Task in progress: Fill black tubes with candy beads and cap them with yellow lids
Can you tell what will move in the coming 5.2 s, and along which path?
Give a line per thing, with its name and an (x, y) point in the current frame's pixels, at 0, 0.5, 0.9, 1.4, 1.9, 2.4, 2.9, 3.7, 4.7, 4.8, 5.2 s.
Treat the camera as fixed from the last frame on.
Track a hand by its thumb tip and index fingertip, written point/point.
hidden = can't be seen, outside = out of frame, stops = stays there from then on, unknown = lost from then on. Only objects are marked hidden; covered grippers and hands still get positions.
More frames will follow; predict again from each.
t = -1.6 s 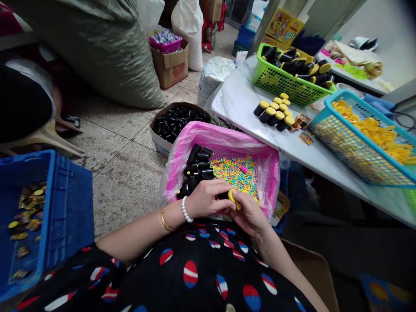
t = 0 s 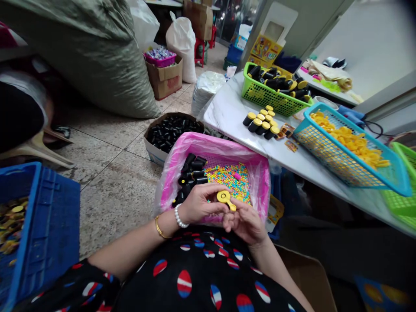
black plastic tube: (214, 198) (221, 208) (219, 205) (218, 207) (222, 200) (222, 200) (222, 206) (219, 211) (228, 220) (228, 217) (230, 223)
yellow plastic lid: (224, 197) (226, 203) (227, 203) (223, 206) (229, 201) (230, 200) (230, 203) (227, 211) (233, 223) (231, 222) (232, 232)
left hand: (230, 210)/(230, 193) (227, 214)/(235, 194) (229, 213)/(232, 198) (228, 215)/(233, 205) (223, 207)/(231, 194) (231, 212)/(231, 197) (233, 215)/(234, 206) (236, 219)/(231, 211) (233, 229)/(241, 218) (234, 234)/(241, 216) (236, 245)/(246, 214)
right hand: (239, 208)/(223, 201) (221, 199)/(217, 203) (232, 200)/(220, 207) (224, 202)/(213, 201) (227, 204)/(227, 195) (232, 204)/(231, 194) (233, 209)/(231, 196) (229, 217)/(228, 204) (230, 228)/(217, 210) (233, 226)/(223, 205) (232, 232)/(225, 212)

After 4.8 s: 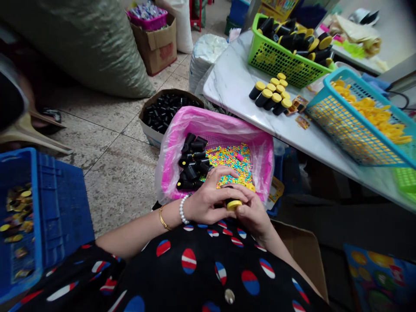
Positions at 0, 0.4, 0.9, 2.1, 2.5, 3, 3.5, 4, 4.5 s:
black plastic tube: (231, 199) (232, 205) (228, 185) (275, 111) stops
yellow plastic lid: (234, 205) (234, 214) (235, 181) (282, 105) stops
black plastic tube: hidden hidden hidden (210, 170) (227, 172) (232, 174) (237, 180) (228, 183) (229, 182)
left hand: (237, 216)/(246, 198) (240, 229)/(251, 197) (235, 190)/(237, 185) (198, 153)/(201, 155) (227, 170)/(225, 168) (223, 167)/(221, 161) (230, 185)/(229, 169) (235, 194)/(234, 181) (234, 193)/(237, 180)
right hand: (237, 209)/(225, 188) (236, 215)/(228, 195) (251, 178)/(228, 188) (219, 169)/(218, 165) (228, 176)/(224, 171) (233, 176)/(228, 170) (235, 185)/(232, 175) (250, 178)/(247, 173) (240, 186)/(235, 177)

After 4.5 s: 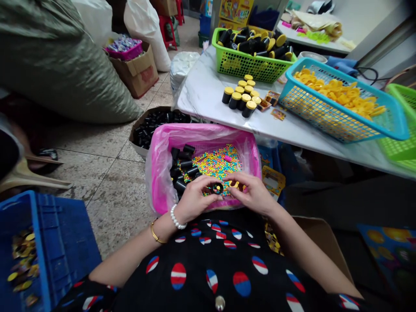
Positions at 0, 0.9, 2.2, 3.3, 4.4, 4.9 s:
black plastic tube: (216, 188) (215, 188) (215, 186) (214, 195) (215, 197) (221, 202)
yellow plastic lid: hidden (235, 185) (233, 176) (219, 193) (223, 197) (222, 199)
left hand: (223, 198)/(224, 184) (217, 195)/(222, 183) (222, 195)/(224, 183) (219, 201)/(227, 189) (227, 205)/(231, 190) (222, 203)/(230, 191)
right hand: (229, 189)/(223, 181) (234, 182)/(235, 178) (232, 172)/(234, 169) (219, 191)/(216, 198) (227, 196)/(217, 196) (223, 204)/(222, 192)

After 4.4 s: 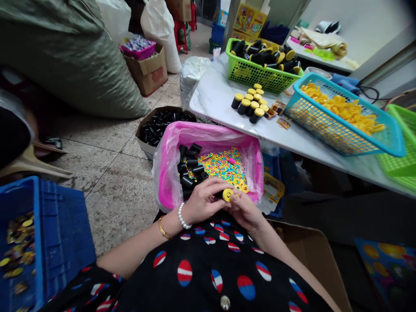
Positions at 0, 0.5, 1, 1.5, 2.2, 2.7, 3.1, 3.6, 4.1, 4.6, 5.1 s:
black plastic tube: (220, 195) (225, 200) (218, 197) (222, 197) (266, 121) (265, 117) stops
yellow plastic lid: (228, 195) (227, 197) (225, 194) (229, 194) (272, 115) (270, 112) stops
black plastic tube: hidden hidden hidden hidden hidden hidden hidden (213, 175) (220, 189) (220, 182) (225, 186)
left hand: (230, 203)/(236, 190) (226, 201)/(235, 190) (228, 204)/(232, 192) (233, 204)/(233, 187) (204, 175)/(202, 167) (207, 176)/(208, 171) (192, 170)/(197, 167) (216, 178)/(214, 172) (220, 179)/(219, 185) (211, 174)/(210, 169) (219, 185)/(219, 175)
right hand: (231, 195)/(221, 194) (227, 202)/(225, 191) (238, 199)/(224, 195) (228, 192)/(223, 200) (267, 119)/(272, 112) (234, 160)/(232, 156) (237, 183)/(231, 177) (232, 179)/(231, 177) (225, 191)/(217, 178) (223, 185)/(217, 182) (227, 192)/(223, 180)

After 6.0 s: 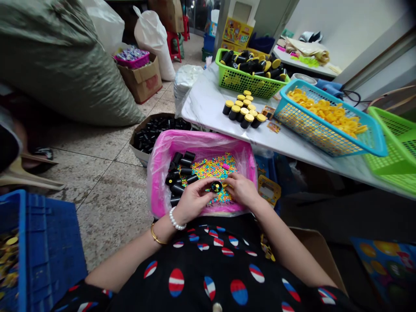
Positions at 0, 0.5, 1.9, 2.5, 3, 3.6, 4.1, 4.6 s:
black plastic tube: (215, 186) (215, 190) (215, 202) (218, 205) (218, 207) (220, 200) (222, 196) (219, 201)
yellow plastic lid: hidden (224, 190) (223, 200) (224, 205) (226, 206) (229, 200) (223, 206) (222, 208)
left hand: (217, 195)/(221, 182) (218, 197)/(223, 184) (222, 207)/(226, 194) (223, 209)/(228, 199) (227, 211)/(230, 201) (229, 210)/(226, 198) (227, 215)/(224, 191) (228, 219)/(220, 202)
right hand: (226, 187)/(223, 183) (228, 189)/(222, 181) (222, 202)/(219, 200) (222, 204)/(218, 203) (224, 208)/(218, 206) (229, 193)/(216, 200) (223, 209)/(226, 188) (228, 209)/(221, 194)

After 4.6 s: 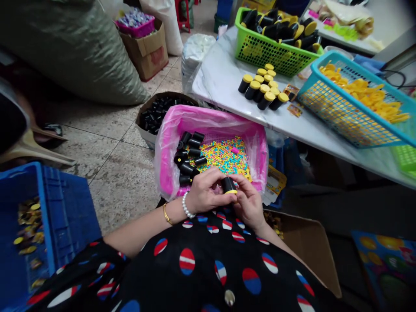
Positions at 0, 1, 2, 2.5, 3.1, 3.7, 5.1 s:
black plastic tube: (228, 185) (227, 188) (220, 184) (226, 182) (219, 189) (217, 191) hidden
yellow plastic lid: (231, 192) (237, 188) (224, 192) (227, 189) (227, 188) (224, 189) (286, 93)
left hand: (238, 204)/(228, 186) (229, 193)/(236, 182) (225, 200)/(224, 169) (228, 196)/(232, 175) (231, 201)/(235, 182) (232, 201)/(234, 186) (186, 161)/(190, 154)
right hand: (238, 194)/(231, 178) (237, 196)/(233, 179) (226, 198)/(226, 176) (229, 195)/(232, 179) (235, 189)/(225, 184) (223, 191)/(216, 190) (200, 166)/(200, 159)

